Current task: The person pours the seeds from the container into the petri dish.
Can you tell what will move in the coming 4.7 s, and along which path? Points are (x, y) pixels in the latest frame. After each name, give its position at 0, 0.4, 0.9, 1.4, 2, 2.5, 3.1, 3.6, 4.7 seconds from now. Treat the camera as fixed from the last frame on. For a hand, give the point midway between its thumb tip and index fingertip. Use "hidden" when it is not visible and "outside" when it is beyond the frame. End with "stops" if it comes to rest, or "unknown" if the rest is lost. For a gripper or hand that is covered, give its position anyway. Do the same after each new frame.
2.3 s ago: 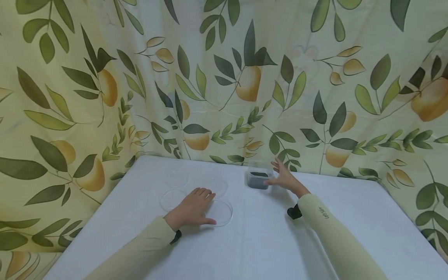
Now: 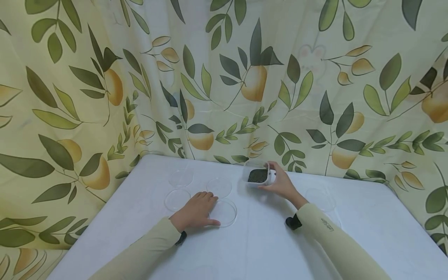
clear square plastic seed container: (258, 175) (254, 179) (248, 188) (244, 191) (239, 190) (239, 187) (238, 189) (238, 189) (236, 193)
right hand: (270, 174) (266, 179) (260, 188) (256, 191) (251, 189) (251, 187) (251, 187) (252, 187) (249, 192)

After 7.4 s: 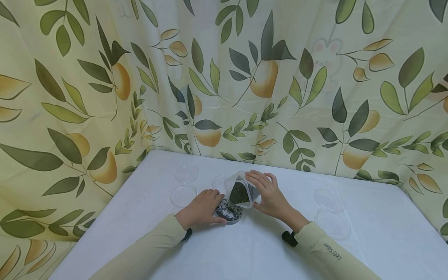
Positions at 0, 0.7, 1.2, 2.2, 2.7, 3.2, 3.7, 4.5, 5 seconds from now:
clear square plastic seed container: (242, 190) (242, 188) (243, 188) (243, 188) (243, 188) (245, 186) (251, 181) (264, 177) (269, 180)
right hand: (255, 190) (255, 189) (256, 189) (257, 188) (257, 188) (260, 186) (265, 180) (278, 175) (284, 176)

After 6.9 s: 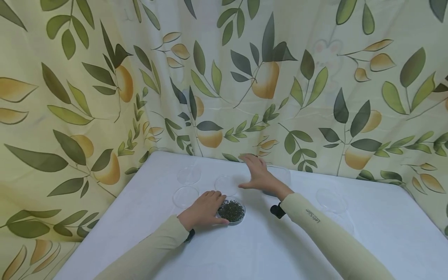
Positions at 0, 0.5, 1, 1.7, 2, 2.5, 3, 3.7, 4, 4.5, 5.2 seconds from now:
clear round petri dish lid: (227, 185) (227, 185) (227, 185) (227, 185) (227, 184) (229, 183) (238, 184) (246, 188) (247, 190) (248, 192) (240, 198)
right hand: (247, 171) (240, 179) (237, 183) (237, 184) (237, 183) (239, 182) (249, 184) (257, 187) (256, 189) (253, 193) (247, 198)

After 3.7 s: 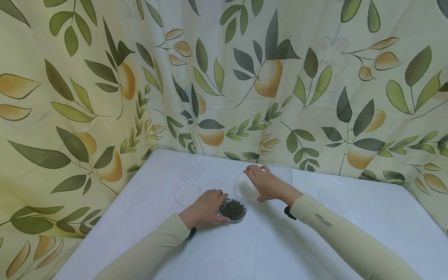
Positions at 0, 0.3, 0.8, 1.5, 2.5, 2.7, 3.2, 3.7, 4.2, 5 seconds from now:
clear round petri dish lid: (248, 187) (249, 189) (249, 191) (242, 196) (232, 207) stops
left hand: (237, 207) (237, 207) (237, 207) (237, 207) (232, 208) (231, 208) (229, 207) (223, 201) (211, 196) (192, 192)
right hand: (258, 186) (258, 188) (255, 192) (249, 197) (236, 207) (235, 208) (234, 211) (234, 211) (245, 202) (281, 174)

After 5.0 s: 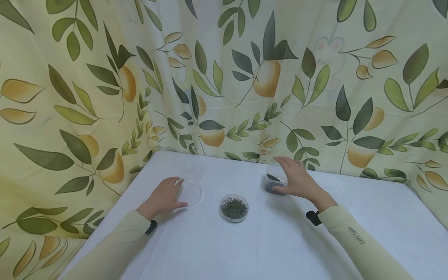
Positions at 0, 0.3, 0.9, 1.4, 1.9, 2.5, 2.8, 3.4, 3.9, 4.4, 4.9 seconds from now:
clear square plastic seed container: (277, 180) (277, 180) (277, 180) (278, 180) (278, 180) (278, 181) (276, 180) (273, 178) (269, 173) (260, 167) (248, 164)
right hand: (280, 173) (289, 171) (294, 173) (293, 178) (291, 181) (290, 181) (289, 179) (287, 178) (283, 174) (274, 167) (262, 162)

